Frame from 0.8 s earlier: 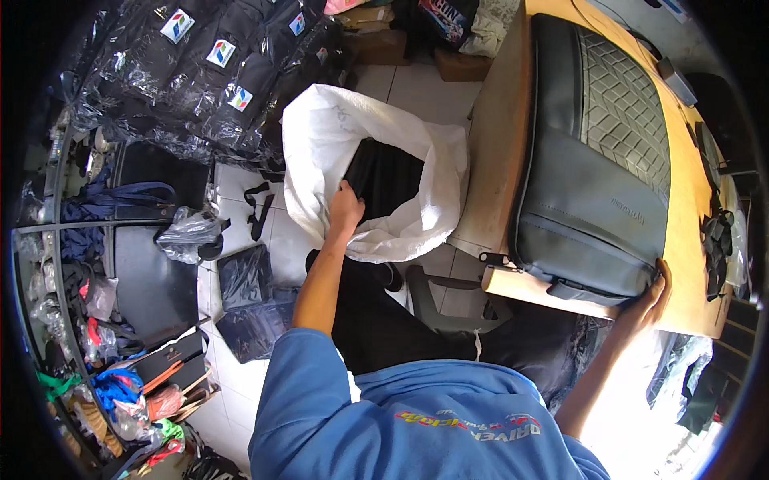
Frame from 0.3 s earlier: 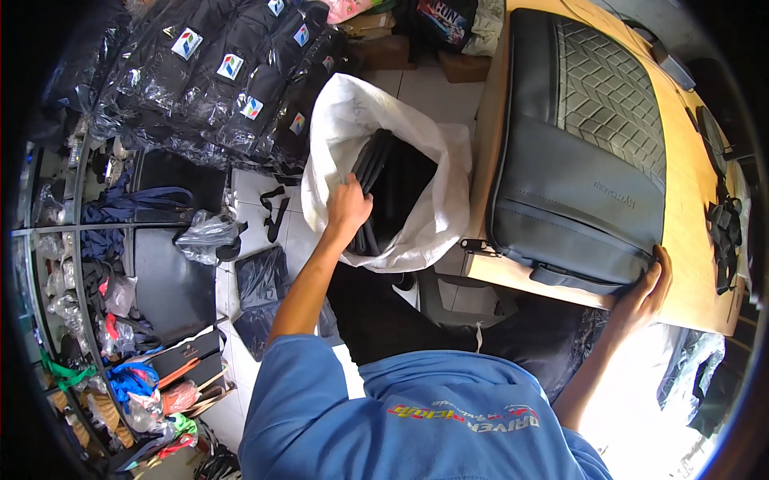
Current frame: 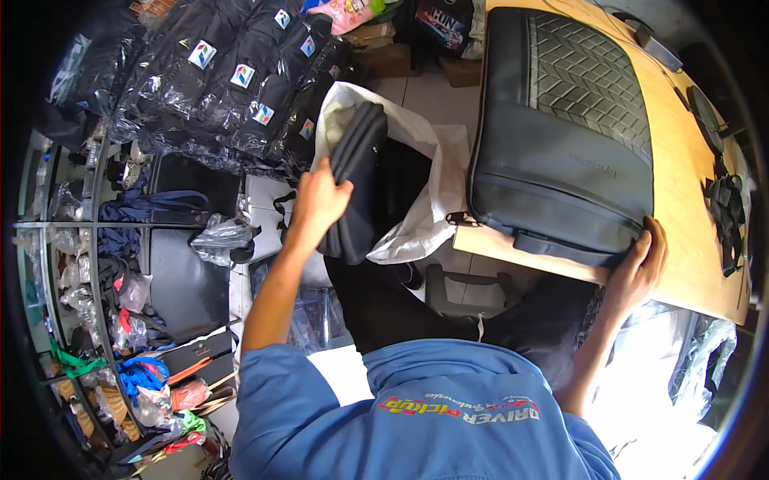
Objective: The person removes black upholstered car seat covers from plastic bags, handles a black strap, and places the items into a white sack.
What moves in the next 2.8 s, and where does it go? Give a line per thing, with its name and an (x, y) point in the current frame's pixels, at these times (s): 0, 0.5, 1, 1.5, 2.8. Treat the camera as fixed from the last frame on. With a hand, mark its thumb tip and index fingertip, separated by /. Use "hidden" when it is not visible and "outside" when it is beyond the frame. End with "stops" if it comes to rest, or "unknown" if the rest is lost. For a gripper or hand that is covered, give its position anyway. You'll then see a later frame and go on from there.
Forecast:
black laptop bag with patterned panel: (356, 180) (246, 188) (113, 279) hidden (583, 102)
left hand: (341, 179)/(321, 160) (128, 227)/(134, 193) unknown
right hand: (647, 229)/(650, 215) (486, 279)/(518, 211) (306, 264)/(223, 263) unknown

